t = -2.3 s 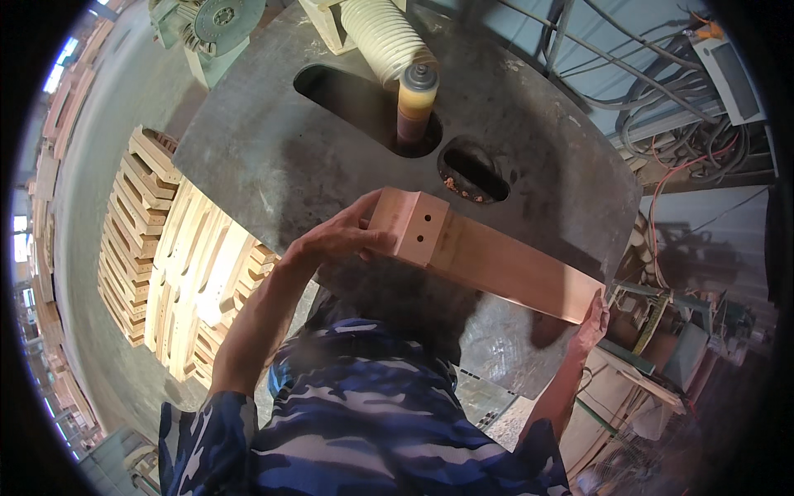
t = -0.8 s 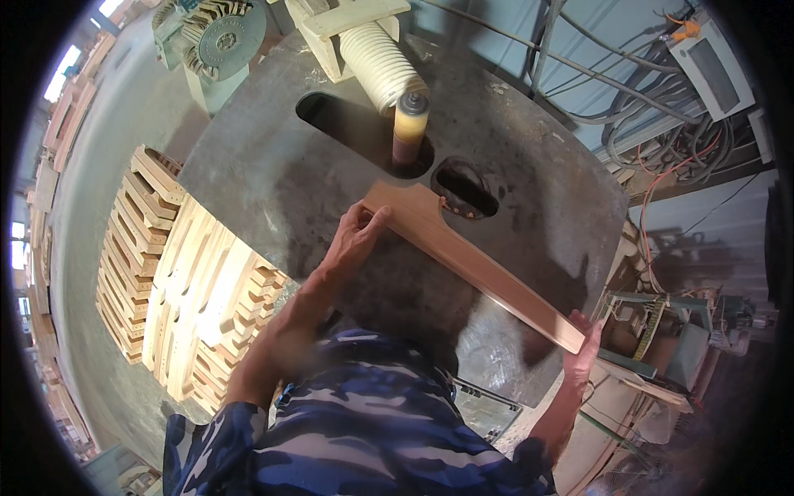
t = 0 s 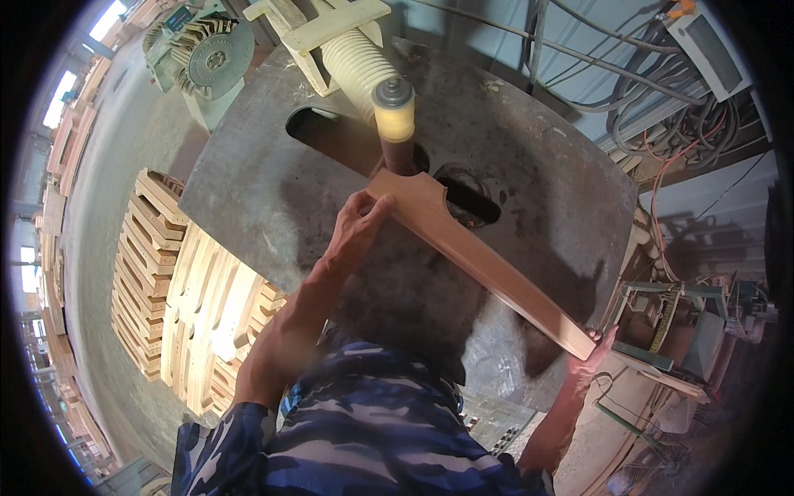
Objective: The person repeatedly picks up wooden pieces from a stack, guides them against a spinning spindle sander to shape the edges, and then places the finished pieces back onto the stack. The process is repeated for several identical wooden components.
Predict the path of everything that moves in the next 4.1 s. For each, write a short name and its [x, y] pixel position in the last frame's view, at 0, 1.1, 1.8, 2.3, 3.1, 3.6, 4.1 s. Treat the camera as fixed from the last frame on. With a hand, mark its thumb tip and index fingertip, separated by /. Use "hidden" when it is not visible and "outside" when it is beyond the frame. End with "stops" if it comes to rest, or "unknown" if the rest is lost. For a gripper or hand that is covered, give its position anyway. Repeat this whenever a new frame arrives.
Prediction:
light tapered wooden leg with drilled holes: [478, 258] [480, 241] [474, 240] [473, 240] [474, 242] [475, 241] [475, 271]
left hand: [389, 199]/[382, 196] [378, 179]/[378, 188] [374, 179]/[374, 183] [373, 180]/[372, 187] [372, 181]/[368, 187] [379, 178]/[374, 187] [367, 228]/[368, 220]
right hand: [618, 328]/[598, 343] [619, 308]/[603, 321] [616, 310]/[600, 322] [612, 310]/[599, 323] [611, 307]/[601, 319] [612, 306]/[602, 318] [614, 313]/[603, 313]

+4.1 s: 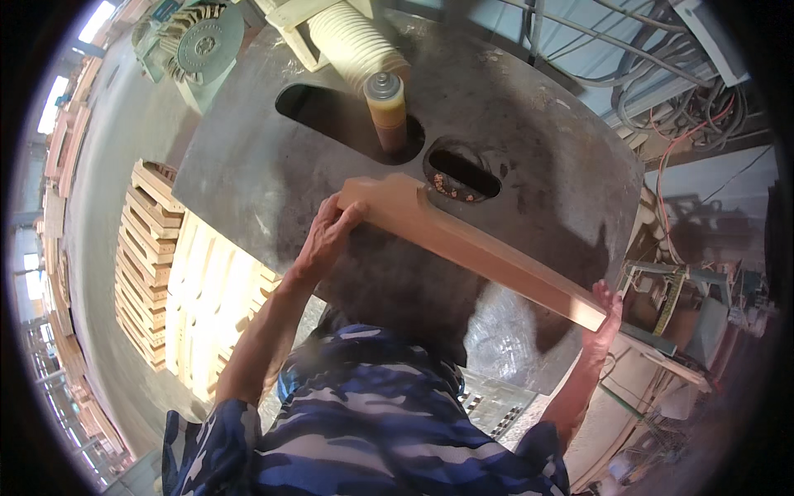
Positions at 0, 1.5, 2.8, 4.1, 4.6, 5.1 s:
light tapered wooden leg with drilled holes: [475, 248] [471, 255] [478, 212] [474, 224] [493, 243] [494, 261]
left hand: [359, 205]/[361, 196] [365, 222]/[370, 206] [373, 153]/[372, 161] [362, 186]/[364, 191] [383, 251]/[370, 215] [384, 251]/[383, 241]
right hand: [619, 295]/[608, 294] [605, 281]/[599, 282] [624, 288]/[608, 283] [615, 274]/[605, 273] [621, 258]/[620, 252] [536, 265]/[513, 248]

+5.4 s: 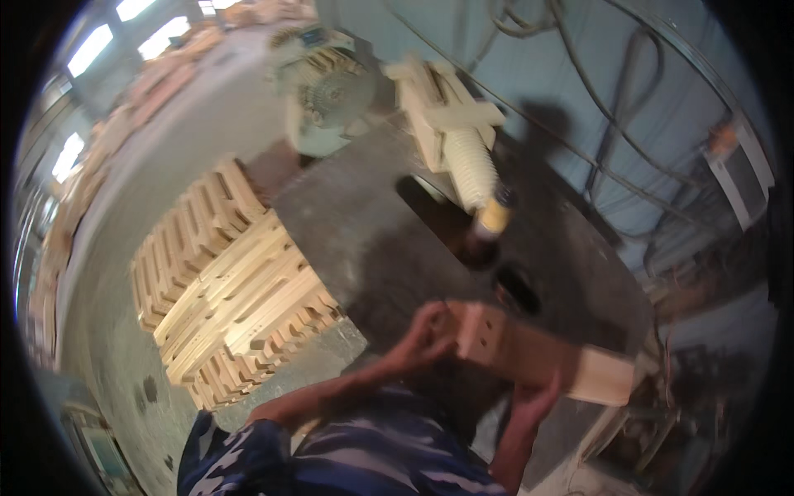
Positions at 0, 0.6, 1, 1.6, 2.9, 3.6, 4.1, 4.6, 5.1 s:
light tapered wooden leg with drilled holes: [533, 355] [614, 321] [622, 298] [372, 249] [166, 391] [202, 393] [212, 377] [212, 374] [205, 371]
left hand: [446, 344]/[442, 310] [438, 332]/[438, 310] [505, 385]/[516, 327] [419, 405]/[415, 350] [168, 395]/[175, 389] [200, 399]/[207, 397] [212, 374]/[222, 380] [219, 373]/[226, 376] [219, 397]/[220, 403]
right hand: [561, 372]/[551, 356] [628, 336]/[619, 303] [599, 362]/[597, 317] [403, 376]/[427, 323] [224, 287]/[231, 283] [296, 351]/[307, 353] [272, 401]/[288, 404] [260, 398]/[277, 401] [267, 395]/[283, 398]

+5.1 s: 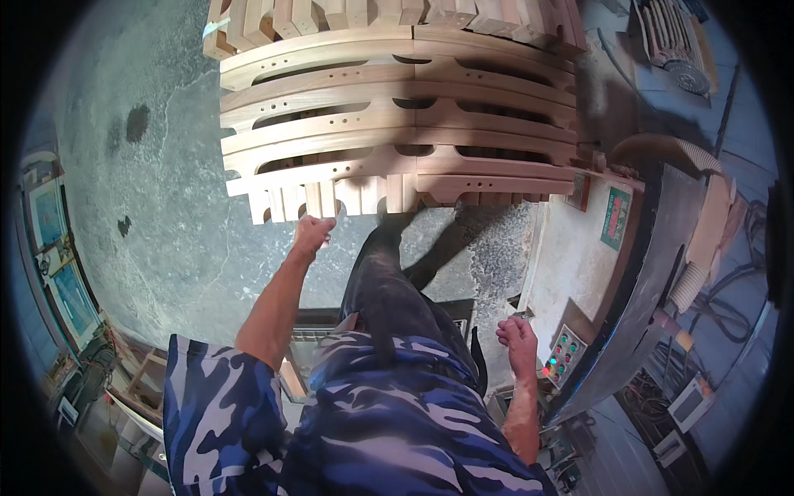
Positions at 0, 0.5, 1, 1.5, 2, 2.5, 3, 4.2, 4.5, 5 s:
reddish tapered wooden leg with drilled holes: [292, 378] [292, 378] [292, 378] [292, 378] [292, 378] [292, 378] [292, 378] [302, 392] [315, 441] [348, 428]
left hand: [334, 223]/[325, 230] [340, 254]/[332, 254] [446, 286]/[440, 280] [503, 328]/[502, 322] [430, 370]/[431, 368] [384, 392]/[386, 390] [355, 375]/[360, 371] [298, 376]/[313, 370] [303, 426]/[324, 430] [372, 451]/[377, 442]
right hand: [511, 322]/[508, 319] [477, 357]/[473, 351] [422, 398]/[414, 392] [351, 396]/[345, 385] [302, 375]/[301, 366] [268, 395]/[268, 387] [257, 369]/[255, 360] [297, 391]/[297, 379] [303, 426]/[311, 414] [313, 417]/[312, 394]

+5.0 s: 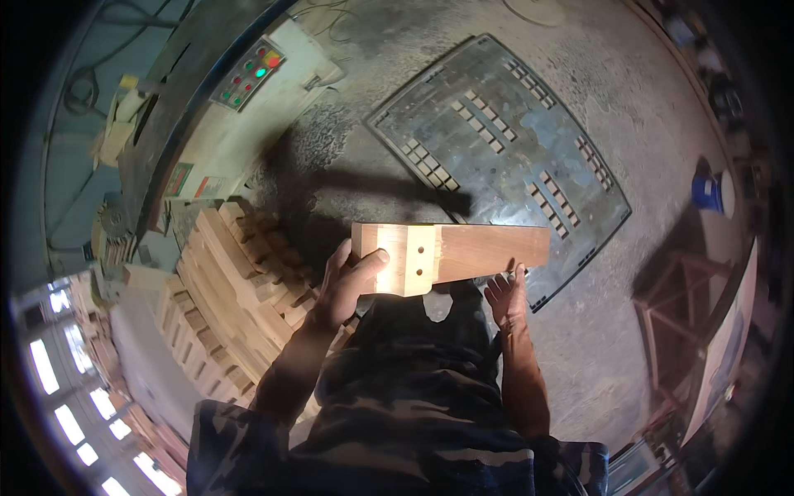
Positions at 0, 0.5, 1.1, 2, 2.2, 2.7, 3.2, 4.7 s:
reddish tapered wooden leg with drilled holes: [453, 253] [392, 187] [281, 83] [208, 52] [208, 48] [213, 42] [215, 41] [203, 45]
left hand: [384, 258]/[385, 244] [253, 225]/[270, 203] [182, 154]/[180, 144] [143, 100]/[150, 103] [145, 93]/[158, 96] [153, 84]/[165, 89] stops
right hand: [526, 266]/[505, 270] [563, 128]/[539, 117] outside/[403, 7] outside outside outside outside outside

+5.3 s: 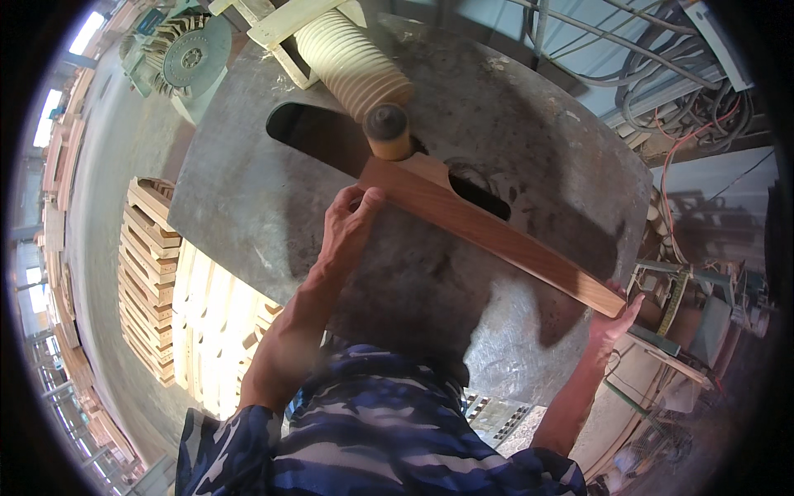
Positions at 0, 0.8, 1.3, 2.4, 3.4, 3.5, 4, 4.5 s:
reddish tapered wooden leg with drilled holes: [491, 232] [488, 231] [488, 231] [493, 235] [490, 277] stops
left hand: [375, 188]/[376, 196] [374, 191]/[371, 193] [371, 191]/[373, 190] [366, 196]/[363, 199] [372, 263]/[365, 260] [370, 272]/[363, 262] [369, 279]/[363, 259] [364, 276]/[368, 263]
right hand: [644, 299]/[622, 293] [644, 292]/[623, 289] [644, 288]/[625, 289] [631, 283]/[621, 285] [617, 299]/[613, 285] [617, 300]/[614, 285] [615, 297]/[613, 284] [616, 291]/[611, 280]

